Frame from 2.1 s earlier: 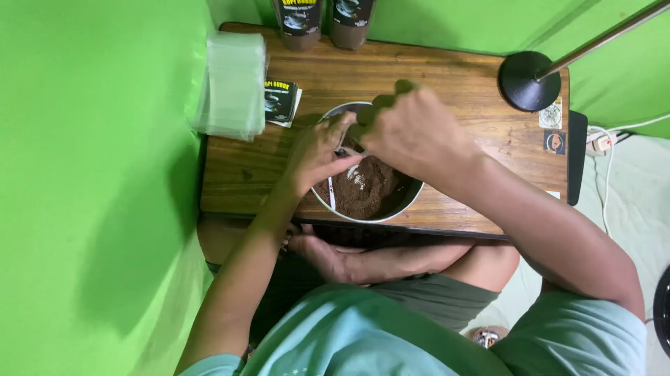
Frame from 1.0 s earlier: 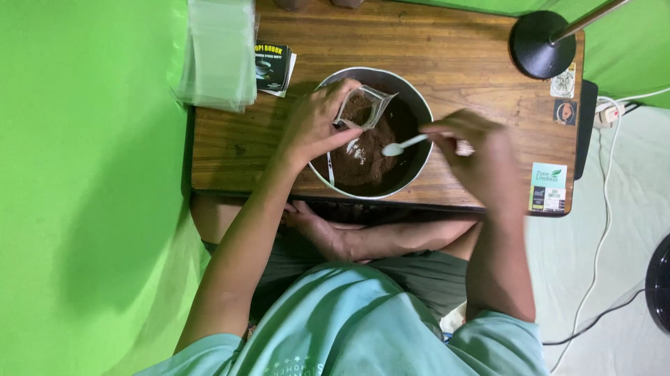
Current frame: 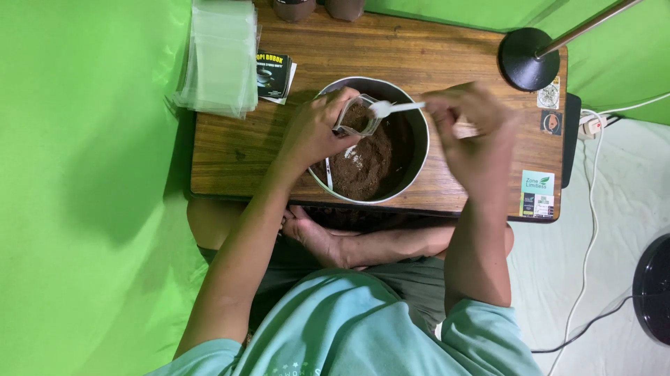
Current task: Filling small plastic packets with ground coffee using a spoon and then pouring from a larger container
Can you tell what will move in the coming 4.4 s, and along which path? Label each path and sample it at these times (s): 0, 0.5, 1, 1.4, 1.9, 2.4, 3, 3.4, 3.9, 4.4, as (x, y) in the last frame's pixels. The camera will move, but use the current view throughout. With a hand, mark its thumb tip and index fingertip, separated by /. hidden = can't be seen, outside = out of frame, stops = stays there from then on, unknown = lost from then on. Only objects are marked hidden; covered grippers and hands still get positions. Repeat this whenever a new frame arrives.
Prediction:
small white plastic spoon: (396, 108) (401, 138) (392, 147) (410, 102) (404, 131) (386, 143) (371, 115) (391, 136) (398, 140) (368, 118)
right hand: (428, 101)/(424, 105) (431, 135)/(419, 132) (417, 141)/(410, 141) (450, 94)/(441, 96) (441, 122)/(426, 121) (413, 136)/(402, 135) (413, 109)/(393, 111) (419, 129)/(411, 128) (426, 131)/(417, 130) (417, 112)/(391, 113)

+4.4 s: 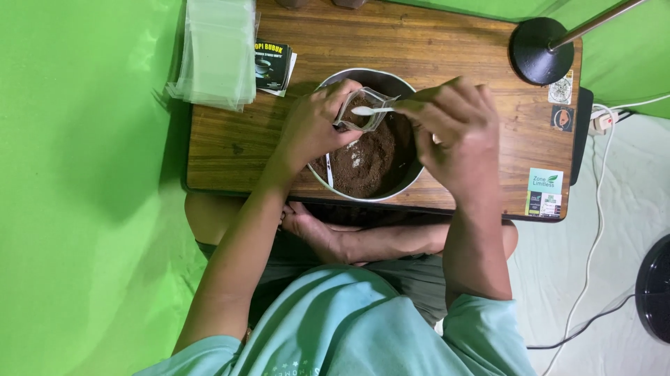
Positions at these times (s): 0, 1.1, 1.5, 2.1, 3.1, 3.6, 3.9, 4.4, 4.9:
small white plastic spoon: (373, 111) (420, 120) (379, 105) (357, 152) (382, 99) (424, 107) (376, 110) (368, 126) (358, 122)
right hand: (425, 105)/(397, 106) (459, 114)/(446, 109) (430, 105)/(407, 107) (373, 144)/(371, 144) (433, 91)/(411, 92) (462, 107)/(456, 107) (420, 99)/(401, 102) (401, 100)/(371, 92) (385, 114)/(388, 123)

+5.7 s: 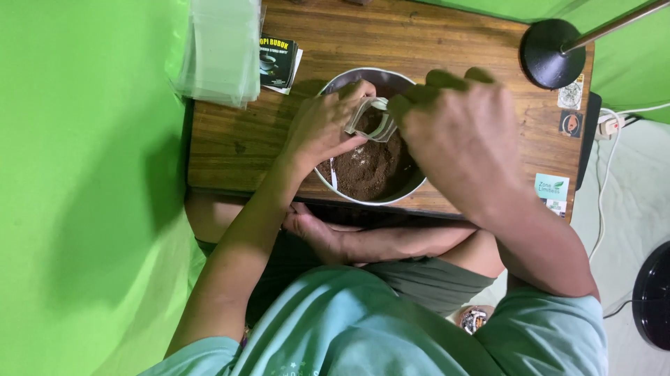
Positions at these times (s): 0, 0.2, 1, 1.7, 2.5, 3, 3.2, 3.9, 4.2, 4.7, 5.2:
small white plastic spoon: (380, 106) (380, 105) (425, 137) (419, 135) (407, 136) (405, 137) (435, 115) (369, 121) (366, 128) (375, 130) (378, 100)
right hand: (432, 100)/(425, 104) (419, 104)/(407, 109) (481, 130)/(457, 124) (454, 128)/(442, 125) (441, 128)/(425, 120) (435, 128)/(421, 128) (469, 103)/(463, 98) (402, 107)/(383, 103) (400, 99)/(381, 107) (418, 123)/(405, 113) (422, 106)/(419, 109)

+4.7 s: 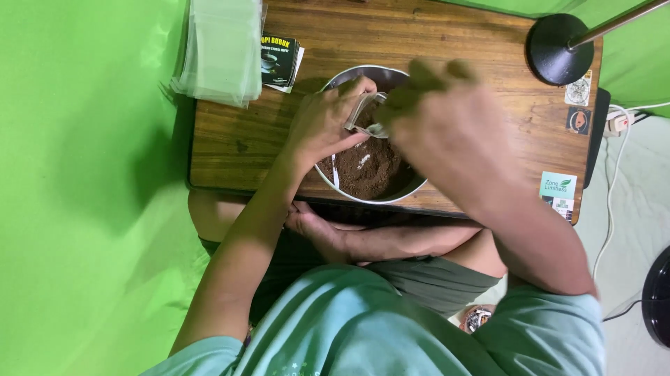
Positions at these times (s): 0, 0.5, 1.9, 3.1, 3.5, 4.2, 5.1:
small white plastic spoon: (375, 129) (377, 99) hidden (373, 94) (367, 106) (373, 125) (378, 152)
right hand: (418, 122)/(405, 112) (422, 105)/(419, 108) (402, 112)/(406, 121) (417, 100)/(412, 108) (395, 108)/(407, 129) (430, 109)/(426, 112) (404, 147)/(402, 145)

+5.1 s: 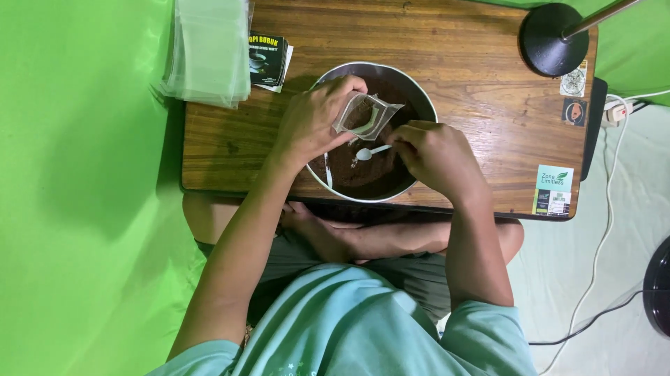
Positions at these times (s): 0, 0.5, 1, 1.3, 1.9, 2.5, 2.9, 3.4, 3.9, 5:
clear plastic coffee pouch with black label: (365, 116) (367, 116) (369, 116) (370, 117) (367, 116) (364, 107) (357, 94) (349, 87) (348, 87) (365, 73)
small white plastic spoon: (374, 151) (393, 152) (384, 112) (425, 128) (363, 153) (415, 117) (401, 79) (401, 94) (396, 88) (430, 71)
left hand: (363, 124)/(359, 92) (367, 125)/(360, 91) (370, 124)/(365, 94) (358, 126)/(360, 91) (363, 121)/(362, 90) (374, 126)/(360, 93) (376, 114)/(364, 77) (370, 117)/(359, 62) (368, 106)/(356, 59) (367, 110)/(359, 49)
right hand: (400, 146)/(397, 144) (422, 148)/(412, 145) (433, 118)/(413, 117) (470, 128)/(457, 121) (385, 151)/(383, 153) (450, 120)/(438, 115) (447, 77)/(438, 77) (427, 88)/(417, 90) (422, 89)/(416, 87) (453, 82)/(454, 78)

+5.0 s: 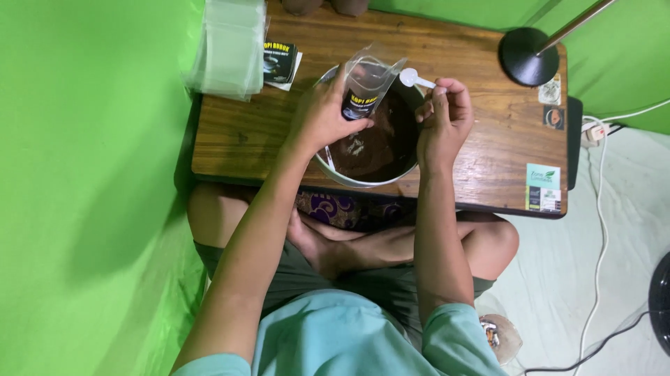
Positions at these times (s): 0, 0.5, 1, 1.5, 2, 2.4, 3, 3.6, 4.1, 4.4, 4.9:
clear plastic coffee pouch with black label: (365, 89) (363, 85) (370, 98) (367, 100) (369, 99) (369, 107) (370, 106) (364, 103) (357, 88) (352, 79) (362, 112)
small white plastic spoon: (419, 80) (440, 43) (376, 77) (371, 84) (375, 61) (378, 90) (380, 91) (364, 85) (439, 70) (392, 140) (376, 144)
left hand: (367, 121)/(360, 68) (376, 122)/(361, 78) (373, 133)/(358, 72) (372, 128)/(357, 70) (369, 132)/(357, 65) (372, 135)/(361, 71) (373, 133)/(361, 86) (371, 134)/(354, 77) (370, 112)/(348, 70) (361, 116)/(330, 67) (358, 144)/(333, 80)
right hand: (438, 88)/(439, 85) (472, 28)/(471, 37) (393, 64)/(377, 62) (396, 63)/(377, 71) (400, 57)/(391, 51) (401, 70)/(386, 73) (397, 73)/(378, 80) (388, 62)/(366, 76) (473, 51)/(471, 52) (414, 132)/(406, 128) (399, 137)/(390, 136)

